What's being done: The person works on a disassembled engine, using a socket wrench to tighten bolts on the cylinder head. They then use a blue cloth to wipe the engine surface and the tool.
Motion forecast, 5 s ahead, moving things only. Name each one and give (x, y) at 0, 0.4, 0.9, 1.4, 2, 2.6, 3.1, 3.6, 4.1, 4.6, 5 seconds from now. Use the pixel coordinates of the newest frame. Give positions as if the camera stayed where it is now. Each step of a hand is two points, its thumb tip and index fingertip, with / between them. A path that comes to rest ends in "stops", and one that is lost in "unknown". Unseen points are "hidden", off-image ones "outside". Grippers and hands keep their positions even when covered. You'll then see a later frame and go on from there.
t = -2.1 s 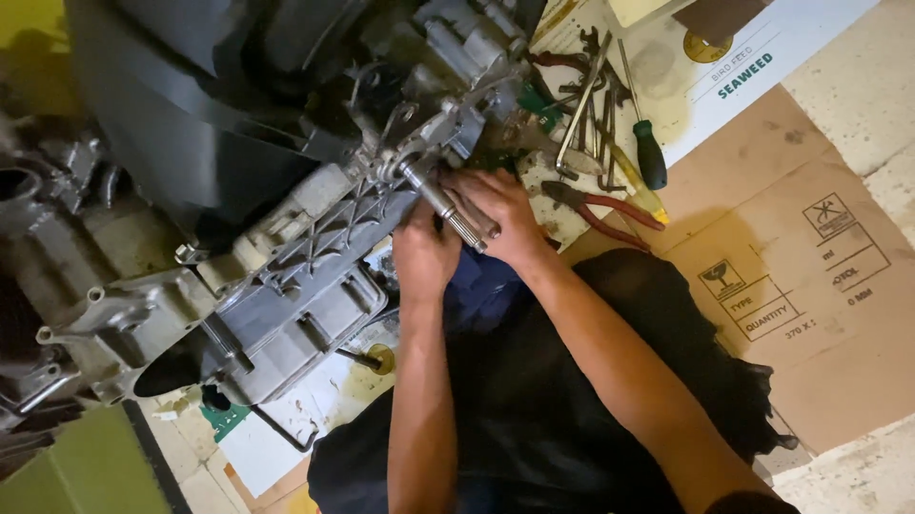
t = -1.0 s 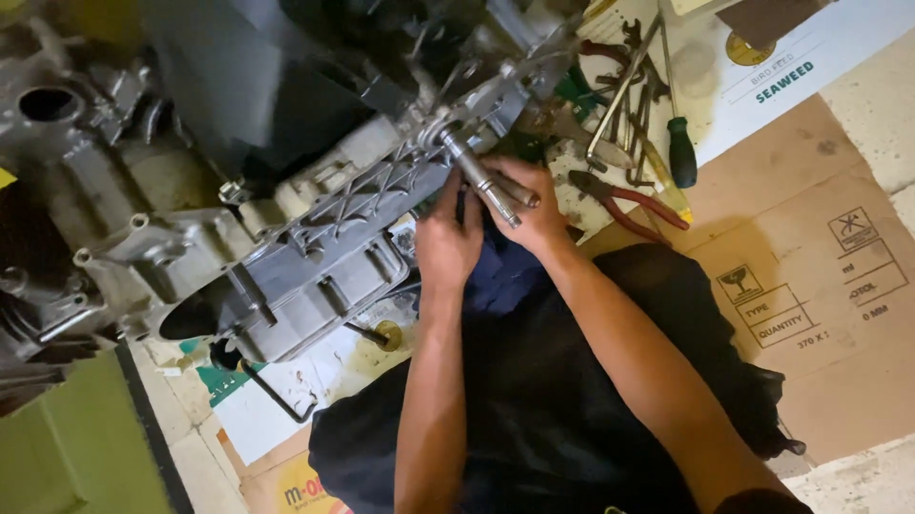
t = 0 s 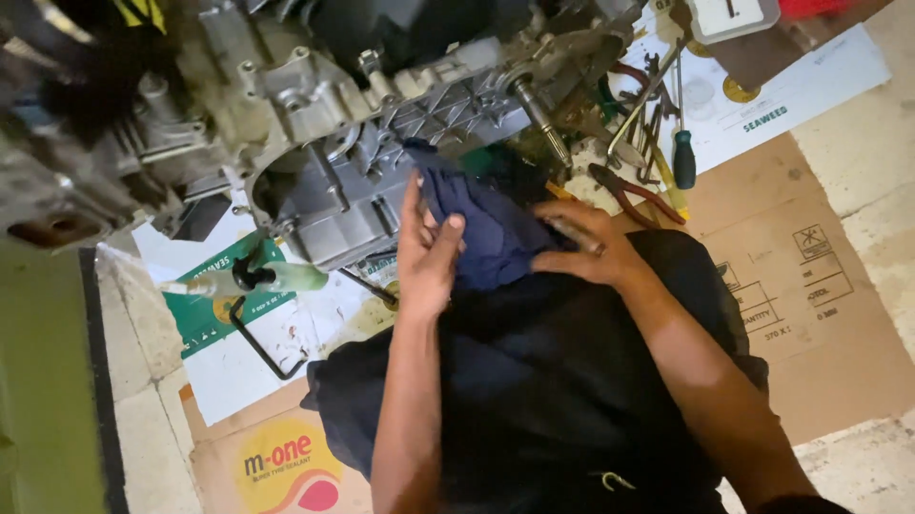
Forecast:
dark blue cloth: (486, 228) (499, 255) (500, 272) (518, 283) (491, 221) (489, 219) (487, 228) (488, 238) (490, 234) (500, 247) (488, 232)
wooden-handled tool with thin red shaft: (568, 228) (622, 225) (691, 217) (569, 232) (561, 170) (566, 168) (547, 186) (523, 219) (545, 206) (558, 202) (532, 218)
left hand: (451, 218)/(414, 176) (401, 227)/(383, 206) (363, 256)/(340, 249) (544, 232)/(518, 189) (480, 164)/(476, 145) (472, 186)/(467, 181) (469, 174)/(435, 188) (480, 182)/(463, 180) (479, 199)/(472, 181) (489, 217)/(486, 213) (484, 194)/(476, 189)
right hand: (530, 247)/(531, 212) (578, 206)/(578, 200) (622, 230)/(623, 196) (526, 215)/(533, 192) (559, 169)/(524, 160) (558, 169)/(543, 170) (544, 189)/(528, 177) (497, 214)/(499, 192) (529, 212)/(531, 187) (537, 218)/(515, 219) (489, 194)/(493, 184)

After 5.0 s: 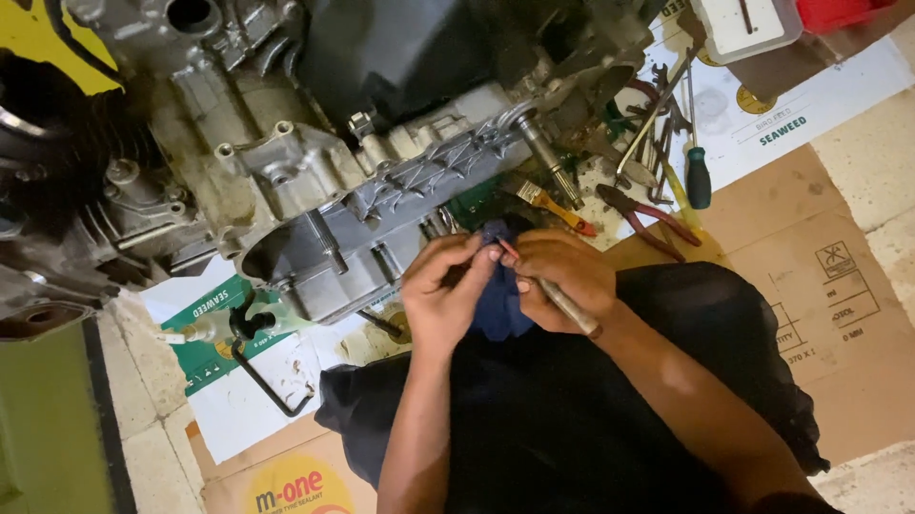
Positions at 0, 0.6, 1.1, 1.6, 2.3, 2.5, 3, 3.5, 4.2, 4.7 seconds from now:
dark blue cloth: (499, 297) (490, 301) (490, 295) (519, 289) (522, 282) (522, 284) (502, 294) (493, 288) (501, 290) (514, 290)
wooden-handled tool with thin red shaft: (548, 287) (538, 303) (506, 267) (539, 232) hidden hidden hidden hidden hidden hidden
left hand: (492, 250)/(484, 245) (476, 248)/(487, 228) (461, 221)/(481, 222) (516, 195)/(508, 187) (523, 203)/(495, 173) (521, 204)/(500, 172) (501, 187)/(483, 151) (478, 196)/(474, 162) (494, 186)/(484, 148) (522, 192)/(506, 144)
right hand: (500, 262)/(503, 248) (494, 291)/(486, 268) (512, 303)/(516, 220) (511, 228)/(508, 197) (515, 193)/(502, 170) (512, 209)/(504, 179) (494, 199)/(487, 174) (481, 202)/(485, 171) (479, 201)/(478, 169) (516, 217)/(510, 182)

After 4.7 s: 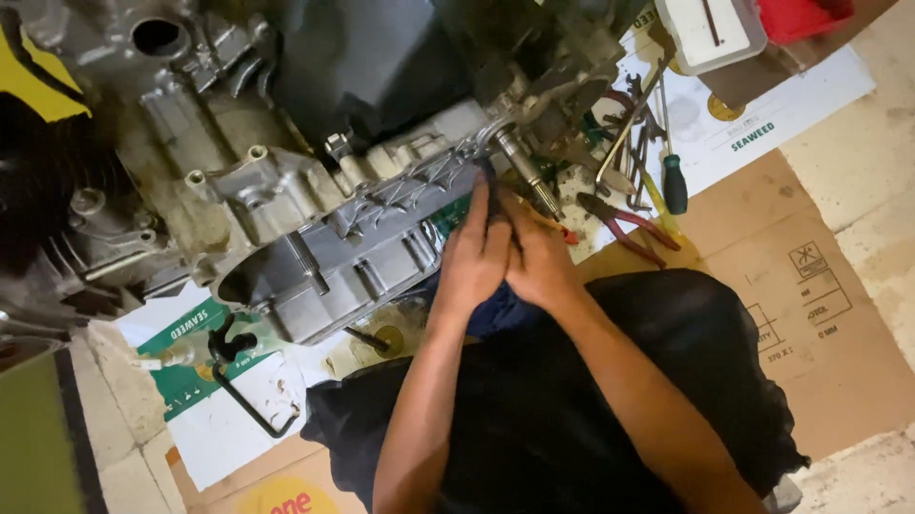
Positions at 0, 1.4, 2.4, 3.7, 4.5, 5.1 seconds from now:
dark blue cloth: (500, 303) (508, 291) (515, 289) (513, 276) (505, 291) (503, 293)
left hand: (504, 207)/(487, 158) (524, 201)/(484, 154) (505, 201)/(476, 161) (513, 218)/(493, 170) (496, 197)/(476, 148) (497, 191)/(480, 134)
right hand: (500, 229)/(493, 194) (512, 215)/(499, 216) (502, 195)/(488, 184) (504, 213)/(497, 198) (482, 195)/(475, 171) (501, 191)/(500, 157)

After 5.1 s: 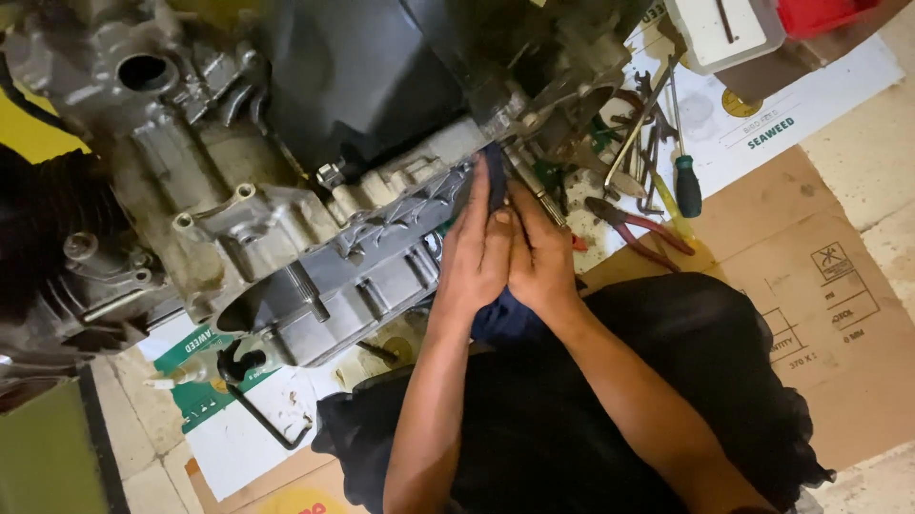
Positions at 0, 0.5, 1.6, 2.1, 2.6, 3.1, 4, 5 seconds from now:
dark blue cloth: (506, 314) (508, 315) (503, 316) (505, 316) (515, 317) (554, 288) (557, 294) (552, 307)
left hand: (498, 211)/(479, 152) (496, 202)/(469, 149) (498, 216)/(478, 162) (498, 218)/(477, 159) (520, 212)/(495, 158) (557, 189)/(523, 133) (558, 190)/(528, 137) (529, 216)/(499, 161)
right hand: (502, 209)/(501, 173) (501, 207)/(495, 173) (500, 217)/(500, 180) (498, 220)/(499, 185) (525, 232)/(513, 185) (550, 187)/(540, 155) (549, 187)/(541, 159) (542, 205)/(522, 175)

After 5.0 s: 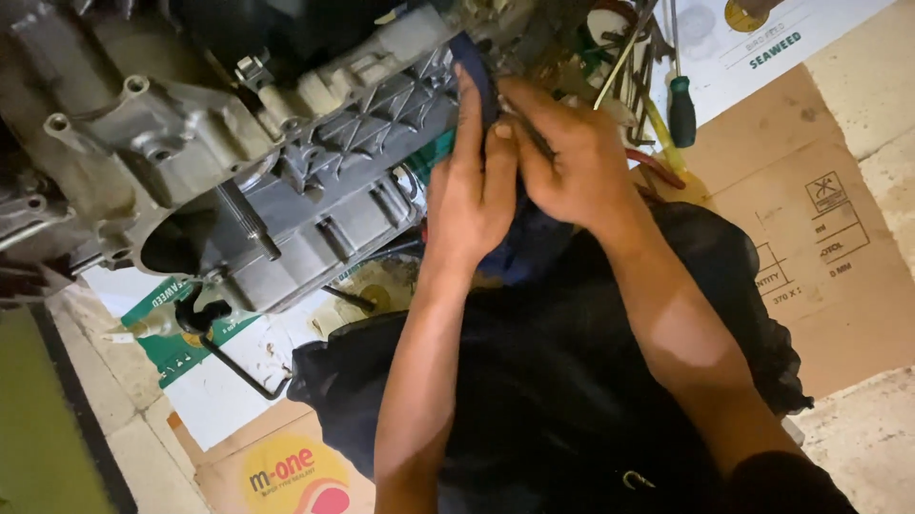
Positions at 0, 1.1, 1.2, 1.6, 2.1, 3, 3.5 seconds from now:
dark blue cloth: (526, 236) (554, 202) (555, 210) (505, 233) (478, 209) (493, 231) (503, 226)
left hand: (499, 129)/(465, 64) (489, 97)/(470, 35) (497, 112)/(471, 46) (474, 121)/(447, 49) (424, 100)/(422, 71) (429, 58)/(458, 61) (435, 56)/(458, 67)
right hand: (514, 116)/(490, 78) (511, 61)/(500, 79) (514, 88)/(509, 113) (489, 102)/(459, 97) (475, 93)/(453, 79) (456, 83)/(446, 78) (463, 66)/(452, 95)

